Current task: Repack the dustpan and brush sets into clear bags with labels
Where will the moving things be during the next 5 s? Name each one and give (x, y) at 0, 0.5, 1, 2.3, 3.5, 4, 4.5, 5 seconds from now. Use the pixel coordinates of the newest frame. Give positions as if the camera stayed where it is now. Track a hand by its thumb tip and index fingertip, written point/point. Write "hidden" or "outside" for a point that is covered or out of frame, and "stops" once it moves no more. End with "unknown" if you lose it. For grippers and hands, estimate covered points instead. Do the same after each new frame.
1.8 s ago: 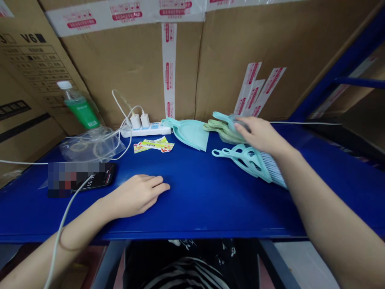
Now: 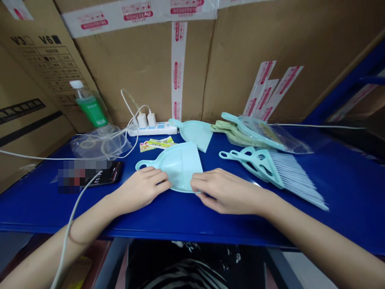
light blue dustpan: (179, 166) (183, 177) (186, 179) (194, 192) stops
light blue hand brush: (272, 167) (272, 167) (274, 169) (206, 197) (193, 189) stops
left hand: (165, 184)/(167, 188) (165, 192)/(172, 198) (166, 193)/(172, 198) (170, 181)/(174, 176) (165, 170)/(168, 170) (169, 171)/(170, 175) stops
right hand: (200, 193)/(202, 201) (228, 154)/(228, 152) (237, 156)/(244, 157) (182, 186)/(176, 176) (185, 197)/(173, 169) unknown

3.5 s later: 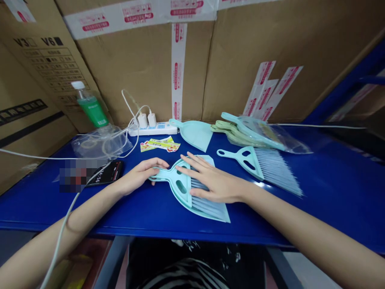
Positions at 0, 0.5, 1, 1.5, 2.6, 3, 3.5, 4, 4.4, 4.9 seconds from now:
yellow paper label: (164, 144) (164, 144) (164, 144) (164, 144) (164, 144) (164, 144) (164, 141) (190, 165) (200, 187) (203, 188)
left hand: (165, 169)/(168, 170) (169, 170)/(170, 174) (170, 172)/(170, 174) (170, 172)/(170, 174) (166, 176)/(163, 180) (160, 177)/(160, 180) stops

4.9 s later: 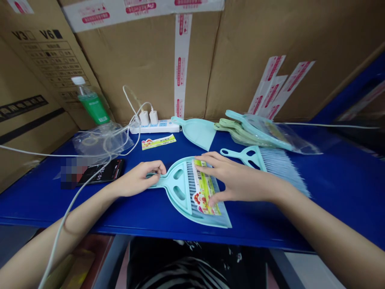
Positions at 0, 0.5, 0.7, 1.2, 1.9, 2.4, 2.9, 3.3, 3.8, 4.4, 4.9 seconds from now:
yellow paper label: (206, 189) (206, 190) (206, 190) (206, 190) (210, 195) stops
left hand: (161, 177)/(162, 179) (161, 176)/(162, 179) (161, 177)/(163, 180) (161, 177)/(163, 179) (162, 178)/(164, 182) (166, 177)/(165, 183) (141, 154)/(141, 156) (136, 160)/(132, 158) (130, 158)/(124, 161) (131, 158)/(126, 164) (129, 160)/(125, 164)
right hand: (203, 204)/(191, 171) (204, 205)/(191, 170) (204, 198)/(190, 167) (202, 195)/(191, 167) (207, 158)/(198, 159) (208, 159)/(206, 165) stops

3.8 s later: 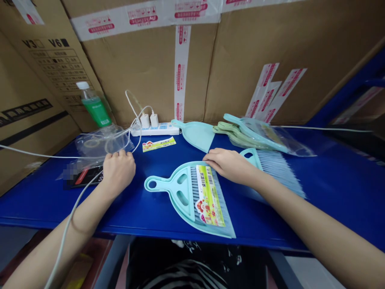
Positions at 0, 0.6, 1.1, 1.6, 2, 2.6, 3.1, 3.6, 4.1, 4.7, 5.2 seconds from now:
clear plastic bag: (101, 149) (101, 149) (101, 149) (105, 150) (109, 150) (112, 157) stops
left hand: (131, 160)/(126, 162) (133, 160)/(128, 165) (131, 161)/(127, 166) (128, 163)/(129, 167) (133, 166)/(137, 170) (148, 171)/(156, 170) (149, 168)/(153, 167) (150, 169)/(153, 170) stops

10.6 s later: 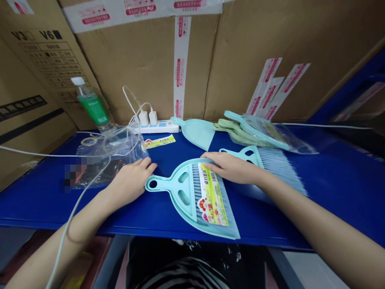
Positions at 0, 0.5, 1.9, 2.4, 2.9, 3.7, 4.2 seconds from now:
left hand: (147, 174)/(154, 170) (148, 174)/(154, 170) (146, 175)/(154, 171) (145, 175)/(154, 171) (144, 175)/(154, 170) (143, 172)/(151, 171) (158, 171)/(162, 168)
right hand: (202, 163)/(200, 168) (202, 163)/(200, 167) (202, 163)/(199, 168) (202, 163)/(199, 168) (202, 163)/(199, 168) (202, 163)/(201, 169) (209, 177)/(199, 165)

